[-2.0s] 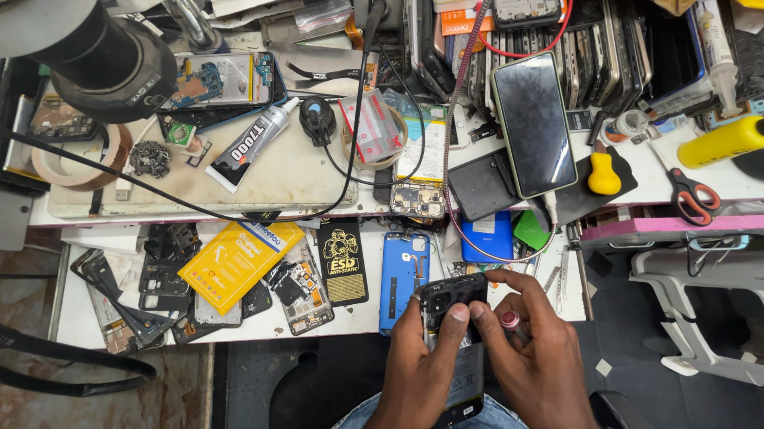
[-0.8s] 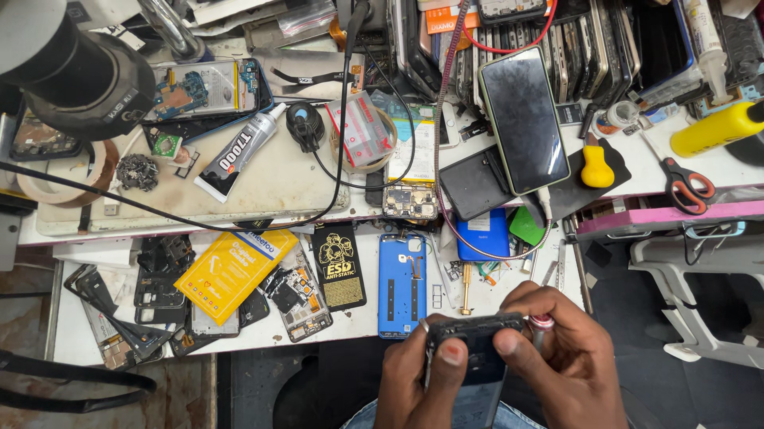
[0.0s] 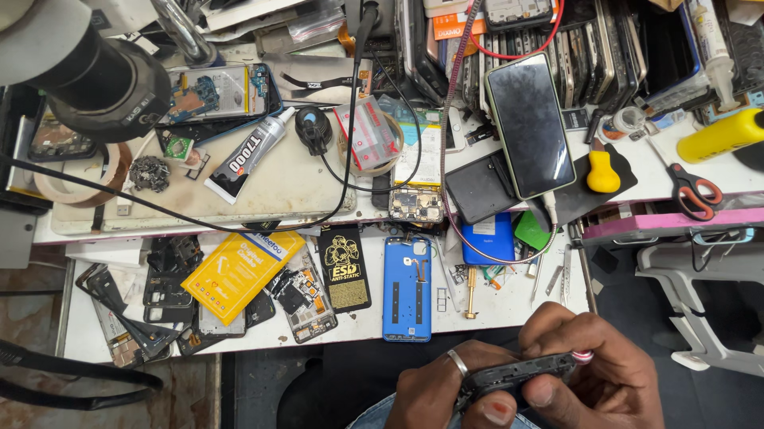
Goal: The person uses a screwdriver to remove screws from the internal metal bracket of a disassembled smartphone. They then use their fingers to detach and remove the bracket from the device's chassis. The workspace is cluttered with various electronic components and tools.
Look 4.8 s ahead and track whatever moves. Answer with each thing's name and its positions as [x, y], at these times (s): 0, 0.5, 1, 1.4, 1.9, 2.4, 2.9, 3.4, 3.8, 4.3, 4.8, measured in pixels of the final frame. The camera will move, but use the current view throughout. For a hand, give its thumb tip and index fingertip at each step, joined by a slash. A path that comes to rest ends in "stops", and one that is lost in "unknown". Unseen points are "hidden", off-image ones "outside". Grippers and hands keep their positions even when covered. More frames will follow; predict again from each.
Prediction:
disassembled smartphone with Mi battery: [501, 397] [498, 387] [485, 379] [487, 377] [486, 379] [477, 382] [475, 389] [478, 380] [490, 386] [498, 397] [505, 388]
black internal phone bracket: [513, 383] [512, 367] [502, 347] [500, 349] [497, 345] [481, 344] [481, 354] [487, 367] [499, 384] [504, 395] [514, 381]
precision screwdriver with red cap: [577, 362] [567, 355] [549, 332] [548, 334] [549, 340] [550, 351] [554, 348] [572, 369] [591, 380] hidden hidden
left hand: [504, 388]/[509, 369] [496, 372]/[496, 355] [492, 358]/[484, 342] [478, 352]/[485, 346] [477, 350]/[476, 336] [464, 334]/[464, 336] [471, 345]/[460, 338] [475, 367]/[457, 354] [489, 386]/[470, 366] [503, 400]/[487, 369] [514, 391]/[493, 365]
right hand: [534, 385]/[539, 361] [532, 366]/[532, 349] [526, 337]/[525, 332] [523, 342]/[522, 333] [507, 348]/[516, 336] [505, 351]/[505, 333] [525, 354]/[511, 340] [530, 371]/[514, 346] [538, 387]/[521, 357] [519, 396]/[513, 360] [528, 380]/[522, 355]

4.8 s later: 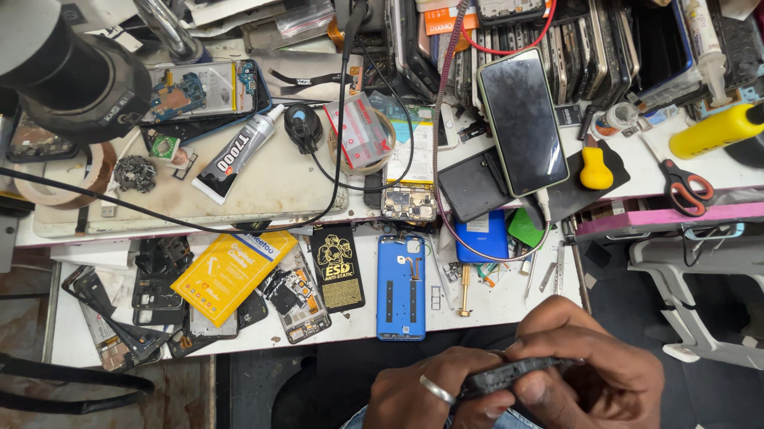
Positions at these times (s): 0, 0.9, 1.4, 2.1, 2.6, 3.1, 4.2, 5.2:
disassembled smartphone with Mi battery: [501, 387] [498, 365] [483, 363] [491, 372] [486, 345] [458, 304] [456, 309] [464, 316]
black internal phone bracket: [511, 380] [505, 349] [504, 336] [507, 343] [491, 325] [461, 294] [543, 305] [533, 338]
precision screwdriver with red cap: hidden [557, 347] [541, 343] [555, 338] [547, 309] [540, 283] [558, 298] [556, 285]
left hand: [510, 391]/[490, 364] [478, 348]/[484, 338] [485, 360]/[486, 322] [482, 360]/[486, 337] [452, 325]/[460, 307] [432, 295]/[444, 290] [418, 293]/[433, 286] [431, 293]/[456, 284]
right hand: [525, 378]/[518, 353] [504, 357]/[508, 332] [522, 337]/[513, 320] [515, 344]/[510, 320] [502, 327]/[503, 295] [466, 294]/[476, 265] [499, 281]/[514, 245] [508, 281]/[515, 278]

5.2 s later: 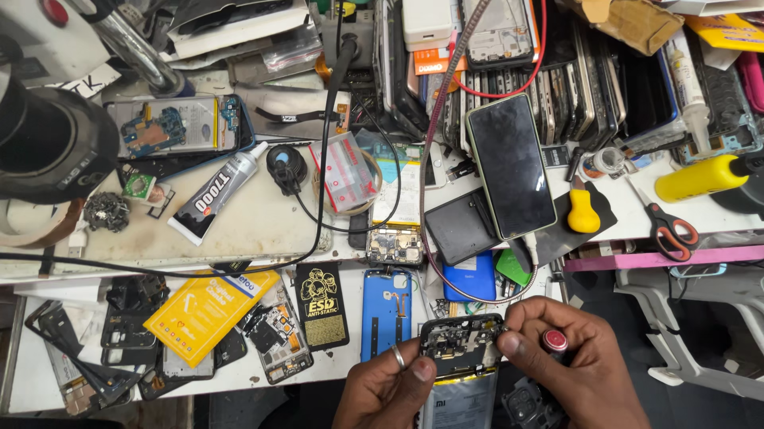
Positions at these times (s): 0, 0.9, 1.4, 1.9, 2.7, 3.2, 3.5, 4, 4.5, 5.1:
black internal phone bracket: [531, 404] [529, 407] [530, 411] [526, 408] [523, 409] [513, 404] [515, 396] [518, 395] [520, 399] [516, 400]
precision screwdriver with red cap: [554, 347] [557, 347] [563, 353] [562, 351] [559, 354] [556, 365] [563, 358] stops
left hand: [426, 357]/[451, 341] [439, 361]/[450, 340] [448, 366]/[453, 339] [457, 373]/[454, 337] [441, 364]/[450, 344] [437, 359]/[448, 341] [441, 363]/[453, 349] [436, 366]/[443, 336] [439, 371]/[436, 331] [449, 371]/[446, 330]
right hand: [505, 341]/[512, 336] [504, 340]/[510, 328] [510, 345]/[518, 329] [508, 338]/[514, 320] [503, 355]/[505, 313] [491, 347]/[509, 300] [499, 345]/[509, 309] [504, 346]/[509, 319] [506, 343]/[513, 317] [502, 343]/[508, 313]

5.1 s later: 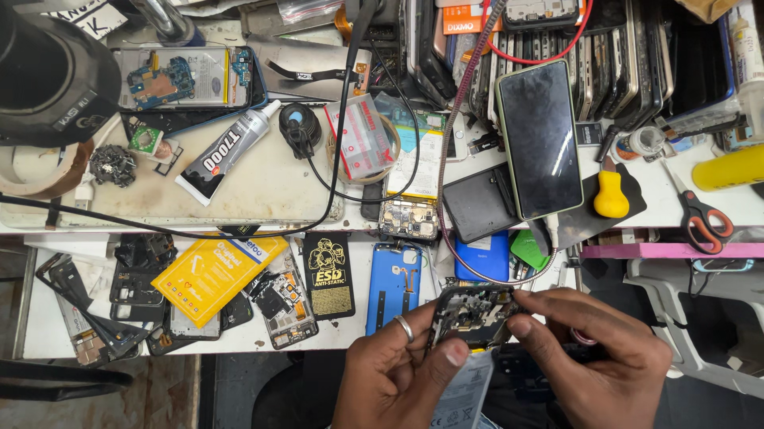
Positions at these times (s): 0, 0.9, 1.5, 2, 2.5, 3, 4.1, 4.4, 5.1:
disassembled smartphone with Mi battery: [463, 360] [464, 366] [464, 365] [463, 384] [465, 379] [466, 380] [462, 380] [462, 380] [457, 387]
black internal phone bracket: [526, 381] [519, 385] [518, 386] [500, 398] [504, 403] [505, 406] [497, 410] [495, 410] [488, 419]
precision screwdriver with red cap: [581, 340] hidden hidden [557, 348] [550, 347] [558, 352] [557, 377] [556, 366] [553, 377]
left hand: [460, 346]/[459, 305] [450, 336]/[460, 314] [453, 337]/[463, 308] [448, 339]/[465, 295] [463, 339]/[470, 312] [453, 342]/[475, 318] [450, 345]/[468, 334] [463, 357]/[472, 332] [463, 350]/[464, 346]
right hand: [517, 322]/[526, 292] [508, 330]/[522, 300] [504, 332]/[518, 304] [487, 342]/[503, 303] [485, 345]/[494, 299] [489, 350]/[503, 309] [482, 357]/[504, 322] [483, 353]/[503, 320] [477, 362]/[497, 329]

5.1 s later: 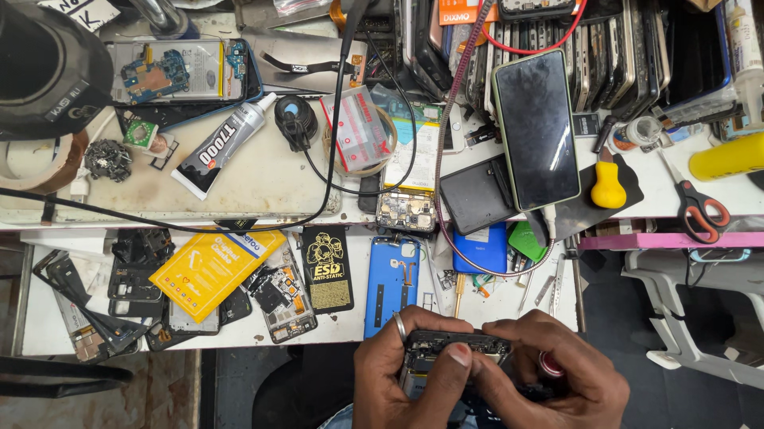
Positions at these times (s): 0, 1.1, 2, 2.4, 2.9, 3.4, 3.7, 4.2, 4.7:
disassembled smartphone with Mi battery: [454, 381] [450, 364] [452, 363] [444, 363] [446, 356] [459, 357] [460, 359] [462, 362] [462, 356]
black internal phone bracket: [485, 412] [495, 410] [486, 411] [493, 411] [485, 410] [503, 412] [508, 411] [504, 398] [501, 382]
precision screwdriver with red cap: [549, 369] [535, 351] [532, 354] [530, 351] [518, 356] [529, 354] [531, 355] [553, 348] [560, 338]
left hand: [459, 344]/[460, 340] [448, 333]/[439, 314] [453, 347]/[446, 322] [438, 335]/[434, 306] [443, 321]/[446, 302] [433, 331]/[451, 306] [438, 329]/[455, 311] [440, 331]/[466, 317] [430, 330]/[453, 309]
right hand: [474, 356]/[492, 323] [481, 352]/[490, 312] [479, 348]/[490, 319] [475, 354]/[478, 320] [466, 355]/[476, 336] [479, 354]/[485, 334] [482, 356]/[487, 338] [482, 340]/[504, 274] [490, 318]/[510, 272]

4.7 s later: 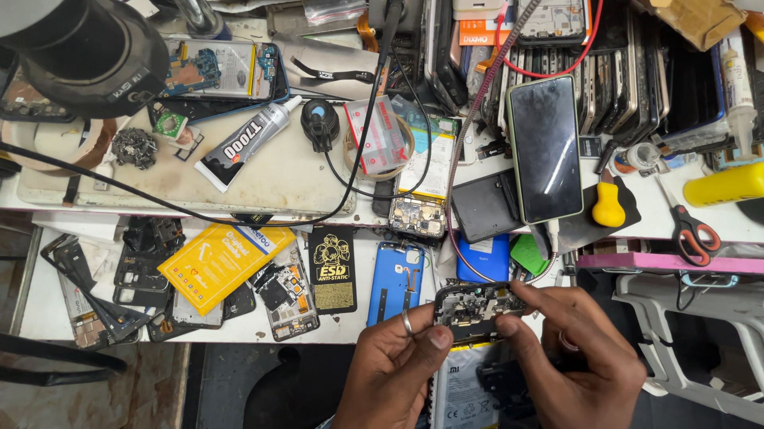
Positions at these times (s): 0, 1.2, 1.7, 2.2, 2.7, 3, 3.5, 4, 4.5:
disassembled smartphone with Mi battery: [472, 356] [467, 357] [470, 362] [414, 340] [405, 332] [407, 333] [391, 324] [395, 350] [426, 359]
black internal phone bracket: [509, 384] [507, 388] [513, 402] [551, 293] [543, 293] [541, 294] [521, 321] [482, 343] [531, 306]
precision screwdriver with red cap: [567, 344] [568, 355] [556, 341] [546, 246] [541, 243] [540, 244] [531, 338] [502, 361] [520, 362]
left hand: [442, 330]/[463, 312] [456, 326]/[468, 310] [452, 329]/[461, 308] [399, 313]/[393, 285] [389, 310]/[380, 287] [389, 310]/[380, 289] [377, 299]/[371, 274] [381, 315]/[384, 294] [416, 313]/[423, 290]
right hand: [500, 322]/[523, 279] [493, 320]/[517, 285] [498, 333]/[508, 315] [559, 225]/[567, 190] [563, 233]/[572, 198] [561, 236]/[568, 198] [536, 267]/[516, 277] [502, 328]/[493, 312] [549, 286]/[535, 296]

